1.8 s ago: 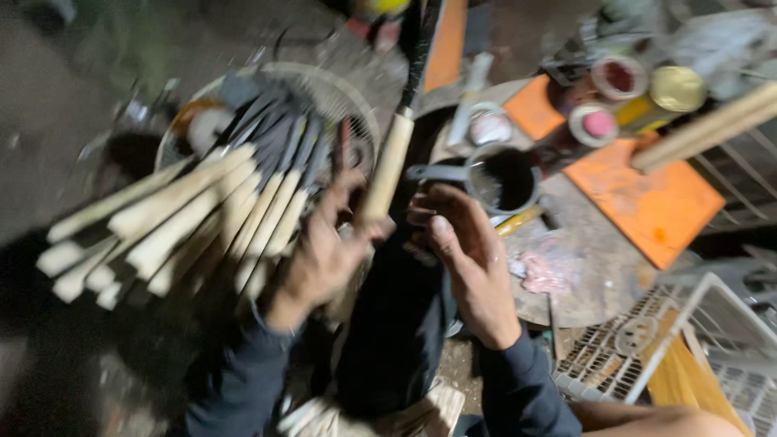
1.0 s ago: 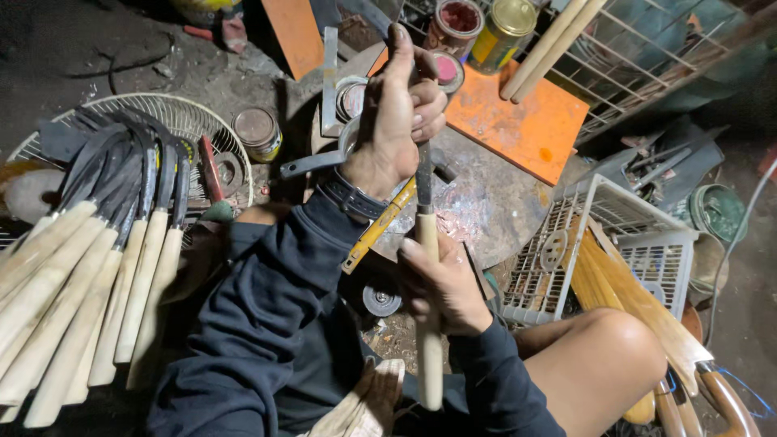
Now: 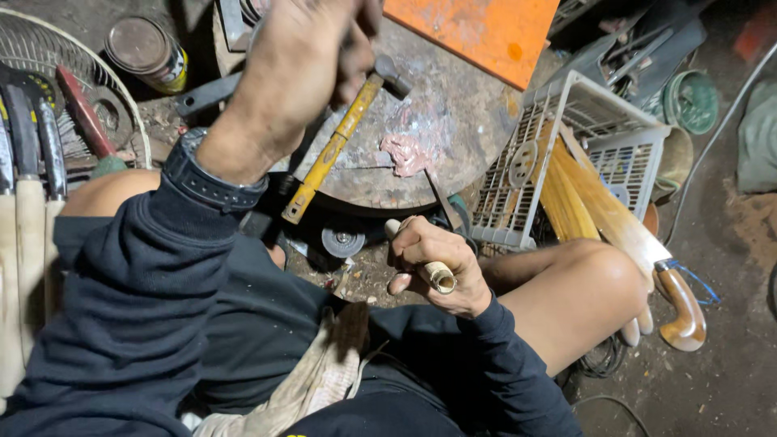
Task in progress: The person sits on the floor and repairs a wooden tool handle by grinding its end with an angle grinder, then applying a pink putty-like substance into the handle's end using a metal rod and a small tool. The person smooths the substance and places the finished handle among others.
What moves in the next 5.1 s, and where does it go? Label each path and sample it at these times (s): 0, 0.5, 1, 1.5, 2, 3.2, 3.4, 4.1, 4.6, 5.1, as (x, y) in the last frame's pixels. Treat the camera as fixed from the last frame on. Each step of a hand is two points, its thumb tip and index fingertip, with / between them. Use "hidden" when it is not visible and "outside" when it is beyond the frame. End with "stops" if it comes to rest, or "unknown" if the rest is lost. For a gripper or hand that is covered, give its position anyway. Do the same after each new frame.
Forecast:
curved steel sickle blade: (352, 30) (393, 85) (395, 92) (380, 87) (375, 92) (368, 99) (367, 94) (402, 107) (298, 187) (297, 205)
pale wooden tool handle: (421, 257) (511, 197) (515, 192) (502, 201) (471, 212) (506, 133) (510, 92) (502, 68) stops
left hand: outside/(356, 42) (416, 127)/(424, 116) (395, 131)/(390, 125) (360, 134)/(375, 110) (358, 136)/(374, 111) (336, 136)/(348, 108) (335, 135)/(347, 108) (388, 144)/(381, 104) (350, 204)/(357, 189) (330, 187)/(337, 196)
right hand: (388, 288)/(403, 266) (482, 193)/(490, 186) (493, 176)/(504, 173) (474, 185)/(484, 184) (440, 202)/(452, 199) (473, 127)/(475, 102) (472, 92)/(490, 58) (411, 163)/(400, 145) (396, 225)/(383, 211) (395, 243)/(388, 222)

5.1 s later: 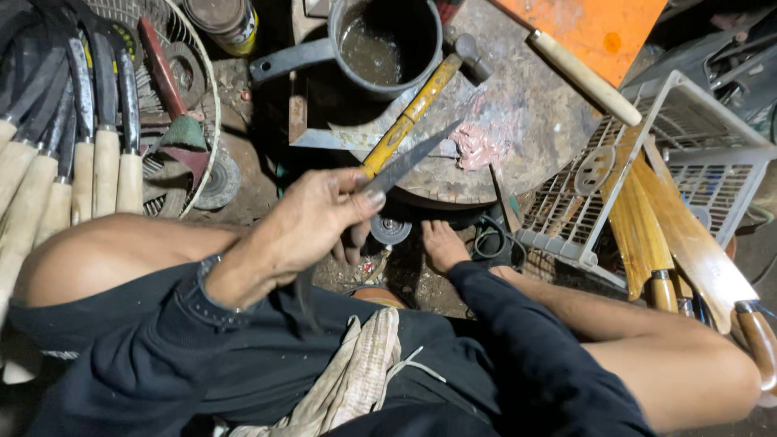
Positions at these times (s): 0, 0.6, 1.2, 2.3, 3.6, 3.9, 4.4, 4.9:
curved steel sickle blade: (340, 212) (354, 222) (343, 217) (345, 227) (340, 236) (339, 238) (336, 235) (354, 213)
angle grinder: (415, 226) (420, 228) (462, 256) (494, 171) (487, 168) (498, 162) (565, 140) (534, 163)
left hand: (378, 199)/(383, 207) (381, 203)/(380, 216) (358, 188)/(360, 207) (382, 163)/(380, 187) (382, 167)/(383, 186) (385, 171)/(378, 192) (377, 178)/(373, 197) (392, 167)/(385, 188)
right hand: (428, 246)/(424, 224) (417, 230)/(411, 219) (489, 249)/(475, 211) (453, 196)/(520, 154) (459, 197)/(523, 164) (465, 193)/(525, 160) (505, 161)/(568, 142) (481, 188)/(548, 153)

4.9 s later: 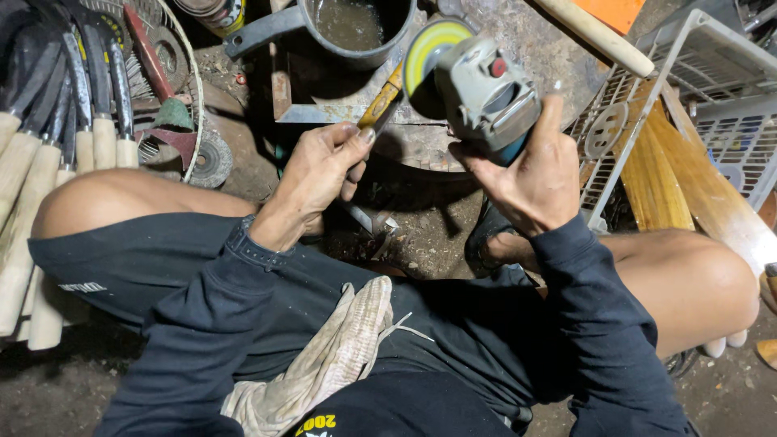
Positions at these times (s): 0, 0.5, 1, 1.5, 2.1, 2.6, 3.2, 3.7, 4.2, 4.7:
curved steel sickle blade: (338, 182) (338, 174) (268, 183) (267, 185) (260, 187) (268, 186) (318, 163) (334, 200) (330, 206) (351, 208)
angle grinder: (488, 100) (494, 97) (466, 121) (475, 108) (493, 99) (478, 119) (524, 92) (526, 95) (487, 111) (532, 91)
left hand: (370, 133)/(368, 156) (363, 134)/(358, 160) (364, 126)/(349, 125) (367, 129)/(347, 132) (361, 129)/(345, 134) (366, 135)/(350, 135) (362, 139)/(341, 127) (369, 131)/(374, 148) (369, 134)/(375, 147) (380, 150)/(389, 167)
right hand: (462, 146)/(527, 102) (479, 142)/(539, 103) (456, 167)/(518, 126) (457, 156)/(520, 121) (474, 142)/(534, 110) (460, 161)/(519, 129) (487, 133)/(554, 114) (486, 141)/(555, 109) (463, 162)/(526, 120) (492, 139)/(565, 113)

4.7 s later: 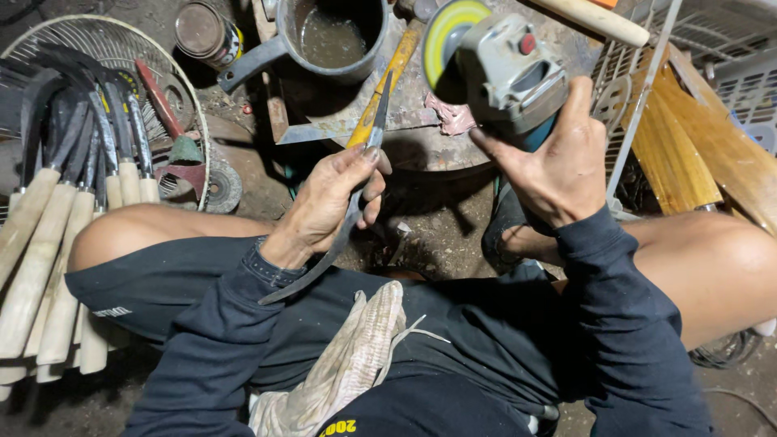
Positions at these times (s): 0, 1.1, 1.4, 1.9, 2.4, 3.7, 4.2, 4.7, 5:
curved steel sickle blade: (350, 216) (351, 232) (345, 234) (346, 234) (339, 241) (333, 209) (293, 142) (294, 145) (308, 143)
angle grinder: (512, 79) (467, 113) (492, 94) (464, 131) (527, 107) (461, 126) (492, 162) (435, 246) (429, 233)
left hand: (371, 157)/(383, 173) (390, 169)/(386, 190) (378, 171)/(377, 195) (383, 172)/(381, 195) (376, 182)/(380, 206) (381, 174)/(367, 159) (325, 121)/(312, 122) (323, 117)/(313, 116) (326, 113)/(324, 117)
right hand: (478, 133)/(551, 97) (460, 153)/(520, 111) (478, 139)/(539, 104) (452, 176)/(515, 122) (473, 150)/(540, 104) (462, 169)/(522, 125) (510, 177)/(508, 135) (435, 241)/(443, 245) (426, 240)/(430, 235)

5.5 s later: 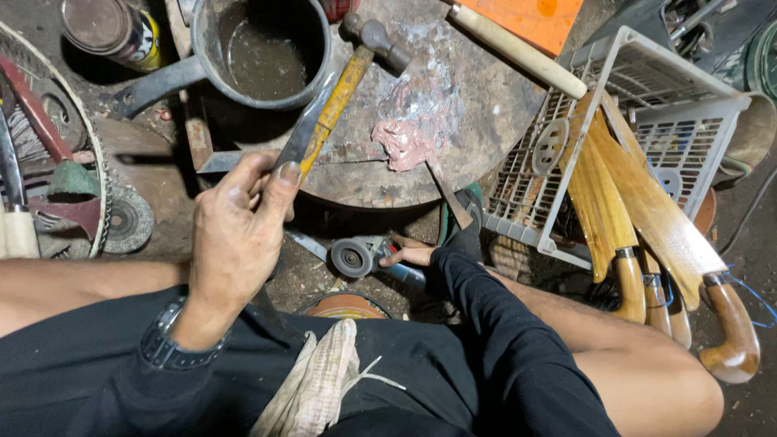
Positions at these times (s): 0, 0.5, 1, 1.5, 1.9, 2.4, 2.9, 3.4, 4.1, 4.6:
curved steel sickle blade: (273, 182) (288, 186) (310, 161) (320, 165) (344, 167) (293, 223) stops
pale wooden tool handle: (520, 51) (520, 51) (520, 51) (520, 51) (539, 65) (458, 202) (386, 411) (630, 314) (756, 172) (622, 151)
angle grinder: (388, 261) (395, 257) (403, 266) (401, 292) stops
left hand: (294, 168)/(290, 168) (313, 165)/(310, 138) (324, 152)/(338, 128) (317, 152)/(327, 127) (357, 152)/(350, 109) (457, 210)/(427, 96) (449, 272)/(449, 248) (293, 115)/(404, 105) (420, 168)/(425, 179) (422, 175)/(424, 184)
right hand: (379, 264)/(392, 234) (390, 275)/(400, 248) (393, 274)/(400, 257) (480, 196)/(486, 179) (554, 99)/(569, 65) (476, 194)/(473, 151) (414, 240)/(407, 202) (556, 217)/(573, 109) (602, 124)/(620, 119) (563, 126)/(578, 118)

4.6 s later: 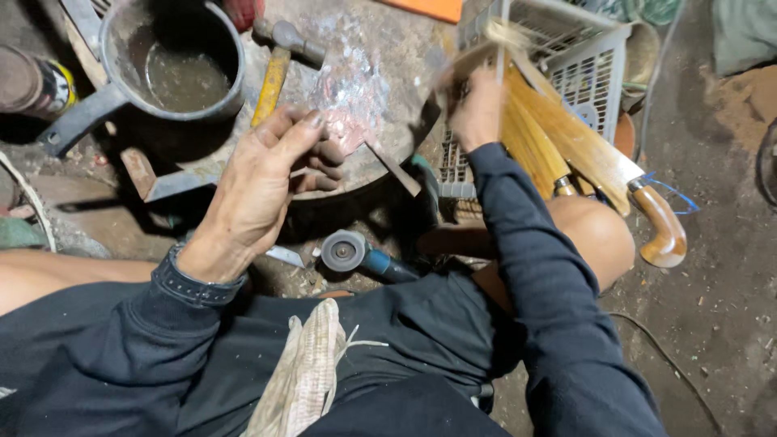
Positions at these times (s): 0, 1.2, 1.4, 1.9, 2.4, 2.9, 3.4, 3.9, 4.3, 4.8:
curved steel sickle blade: (201, 196) (201, 196) (219, 159) (230, 183) (387, 144) (378, 147) (390, 162) (392, 151) stops
pale wooden tool handle: (476, 58) (126, 111) (110, 108) (90, 114) (100, 99) (180, 82) (180, 83) (198, 80) (198, 81) (205, 83)
left hand: (314, 124)/(323, 135) (184, 82)/(186, 95) (173, 82)/(174, 96) (138, 63)/(184, 100) (197, 95)/(195, 96) (248, 94)/(227, 57) (247, 94)/(230, 69) (254, 91)/(232, 79) (256, 94)/(235, 83) (261, 99)/(240, 70)
right hand: (455, 68)/(465, 57) (257, 171)/(259, 138) (233, 158)/(245, 132) (262, 172)/(272, 142) (411, 129)/(410, 125) (383, 138)/(387, 127) (373, 141)/(376, 134) (375, 127)/(381, 124) (366, 135)/(372, 122) (375, 140)/(382, 125)

